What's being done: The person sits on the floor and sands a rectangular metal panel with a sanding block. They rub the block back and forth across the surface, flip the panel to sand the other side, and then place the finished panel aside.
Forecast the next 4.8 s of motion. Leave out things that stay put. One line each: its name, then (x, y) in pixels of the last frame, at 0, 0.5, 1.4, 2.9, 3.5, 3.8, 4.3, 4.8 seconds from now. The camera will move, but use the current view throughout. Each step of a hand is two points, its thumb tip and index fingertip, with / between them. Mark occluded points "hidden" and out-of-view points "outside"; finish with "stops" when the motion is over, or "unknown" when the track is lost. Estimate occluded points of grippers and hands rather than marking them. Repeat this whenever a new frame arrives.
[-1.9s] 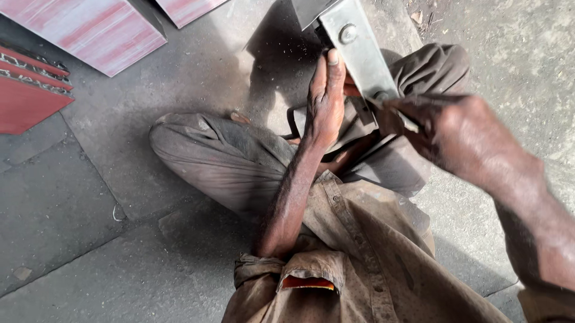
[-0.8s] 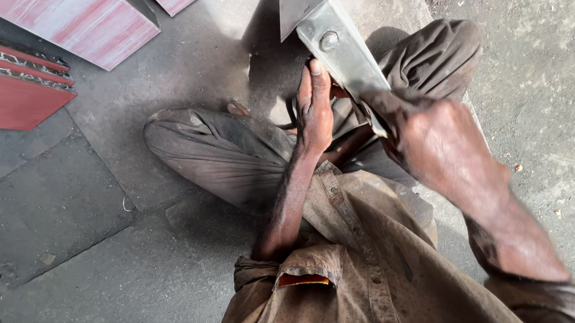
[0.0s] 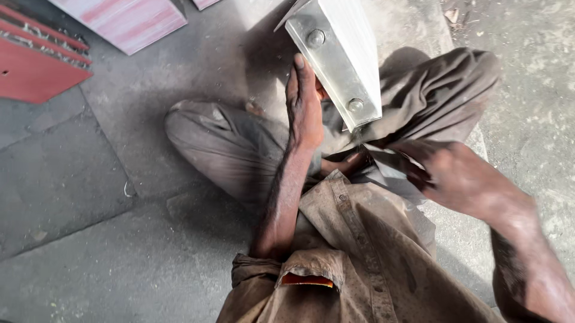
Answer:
pink and white rectangular metal panel: (340, 61) (306, 24) (274, 37) (277, 36) (280, 41) (280, 42) (281, 47) (283, 46)
folded grey sandpaper piece: (392, 163) (394, 65) (304, 53) (234, 80) (227, 83) (225, 73) (227, 57) (214, 57)
left hand: (300, 65)/(311, 49) (236, 40)/(250, 30) (206, 53)/(219, 49) (224, 64)/(240, 53) (219, 66)/(237, 56) (218, 65)/(236, 56) (218, 66)/(234, 57) (219, 67)/(230, 57)
right hand: (434, 165)/(410, 137) (405, 82)/(398, 46) (314, 79)/(309, 45) (243, 102)/(217, 65) (239, 96)/(204, 65) (234, 92)/(200, 62) (238, 83)/(214, 52) (231, 89)/(200, 58)

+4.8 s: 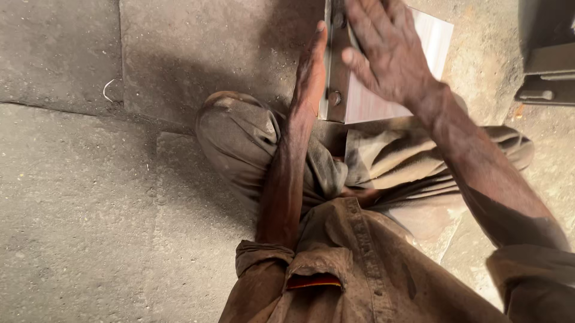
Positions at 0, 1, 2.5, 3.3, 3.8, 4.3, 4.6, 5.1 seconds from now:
pink and white rectangular metal panel: (388, 61) (387, 55) (355, 74) (358, 82) (357, 76) (353, 82) (353, 80) (346, 80)
folded grey sandpaper piece: (358, 38) hidden (336, 100) (317, 91) (304, 85) (296, 77) (290, 72) hidden
left hand: (318, 33)/(321, 24) (314, 23)/(318, 12) (274, 45)/(288, 43) (290, 66)/(276, 42) (274, 58)/(287, 54) (276, 61)/(289, 55) (267, 65)/(286, 57) (271, 56)/(284, 44)
right hand: (344, 80)/(343, 27) (334, 69)/(334, 19) (326, 120)/(354, 79) (336, 95)/(358, 59) (316, 106)/(341, 65) (352, 73)/(355, 57) (317, 78)/(332, 45) (344, 44)/(366, 14)

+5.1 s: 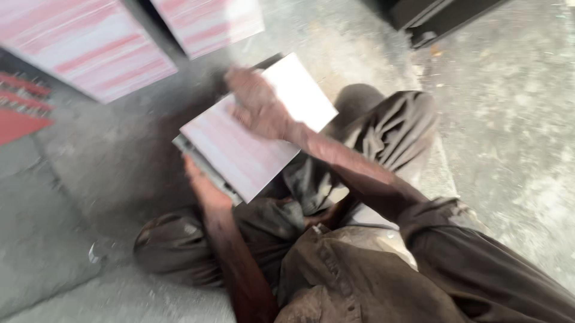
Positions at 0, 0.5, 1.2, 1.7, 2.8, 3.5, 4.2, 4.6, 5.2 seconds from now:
pink and white rectangular metal panel: (259, 128) (240, 129) (256, 113) (242, 120) (262, 114) (261, 113) (262, 115) (265, 114) (266, 112)
folded grey sandpaper piece: hidden hidden (229, 164) hidden hidden hidden (200, 136) hidden hidden
left hand: (183, 156)/(195, 135) (181, 149)/(188, 132) (178, 148)/(198, 131) (183, 143)/(200, 126) (189, 140)/(207, 122) (192, 146)/(205, 138) (188, 159)/(189, 131) (201, 147)/(201, 136) (195, 137)/(202, 130)
right hand: (237, 106)/(239, 75) (250, 106)/(265, 72) (242, 178)/(236, 141) (245, 149)/(246, 112) (230, 134)/(234, 97) (266, 77)/(266, 73) (220, 135)/(211, 103) (229, 153)/(221, 120) (282, 119)/(286, 92)

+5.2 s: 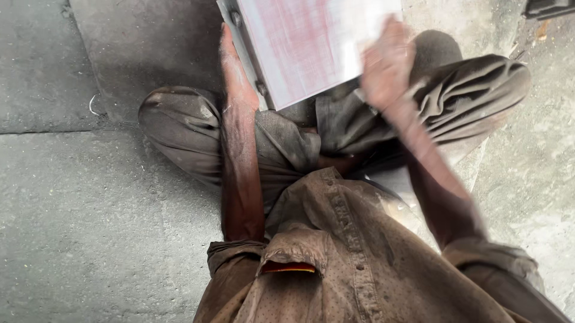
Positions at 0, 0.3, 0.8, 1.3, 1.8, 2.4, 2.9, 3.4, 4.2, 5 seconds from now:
pink and white rectangular metal panel: (319, 38) (315, 39) (312, 39) (313, 44) (328, 37) (335, 21) (336, 25) (336, 25) (335, 26) (316, 39)
folded grey sandpaper piece: hidden hidden hidden hidden hidden (300, 102) (280, 62) (259, 19) (257, 7) hidden
left hand: (225, 33)/(235, 31) (222, 40)/(246, 32) (220, 36)/(243, 29) (219, 42)/(237, 42) (233, 40)/(235, 40) (238, 26)/(251, 28) (238, 27)/(255, 27) (238, 27)/(252, 17) (233, 27)/(260, 27) (223, 37)/(246, 33)
right hand: (339, 54)/(359, 18) (289, 83)/(300, 42) (320, 16)/outside outside (321, 29)/outside (276, 125)/(274, 65) (267, 99)/(268, 39) (253, 71)/(259, 9) (245, 57)/outside (315, 10)/outside

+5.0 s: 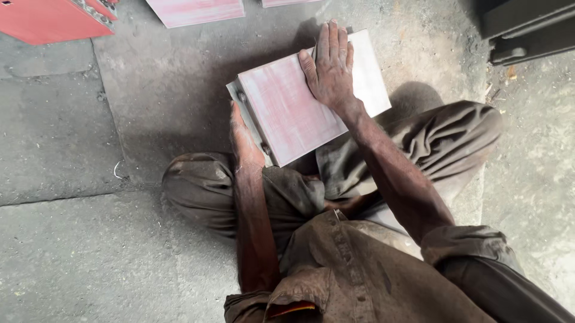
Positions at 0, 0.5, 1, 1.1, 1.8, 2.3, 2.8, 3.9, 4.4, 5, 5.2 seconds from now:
pink and white rectangular metal panel: (311, 97) (307, 100) (305, 101) (304, 100) (306, 98) (300, 103) (310, 102) (310, 98) (310, 98) (328, 86) (327, 83)
left hand: (231, 104)/(250, 97) (228, 107)/(248, 99) (225, 109)/(241, 100) (225, 109)/(240, 101) (226, 109)/(240, 100) (226, 107)/(235, 107) (228, 106)/(240, 97) (230, 103)/(237, 101) (230, 105)/(244, 100) (240, 98)/(262, 91) (243, 98)/(263, 95)
right hand: (308, 76)/(333, 46) (323, 76)/(349, 52) (339, 95)/(364, 75) (338, 97)/(362, 75) (327, 77)/(345, 47) (328, 78)/(337, 48) (309, 81)/(320, 47) (324, 95)/(342, 58) (314, 60)/(334, 21) (283, 158)/(282, 113) (262, 130)/(260, 86)

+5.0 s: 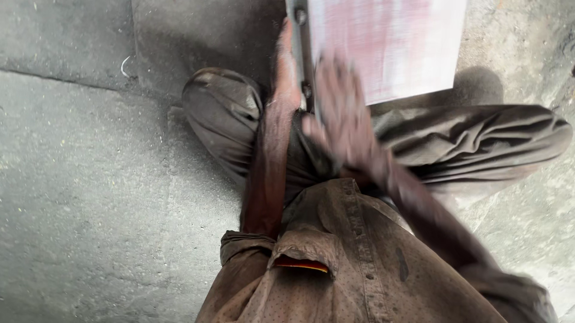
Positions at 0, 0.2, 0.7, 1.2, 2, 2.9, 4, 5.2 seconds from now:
pink and white rectangular metal panel: (386, 43) (387, 39) (385, 41) (386, 38) (385, 43) (362, 56) (370, 57) (364, 52)
folded grey sandpaper piece: hidden hidden outside (338, 67) (306, 12) hidden hidden hidden
left hand: (285, 25)/(309, 25) (288, 25)/(308, 31) (292, 11)/(306, 29) (290, 15)/(322, 14) (288, 21)/(298, 27) (275, 28)/(290, 27) (272, 22)/(288, 17) (278, 24)/(280, 26)
right hand: (315, 109)/(332, 56) (302, 70)/(316, 14) (306, 52)/outside (307, 85)/(321, 28) (293, 46)/outside (396, 47)/(415, 14) (332, 89)/(348, 55) unknown

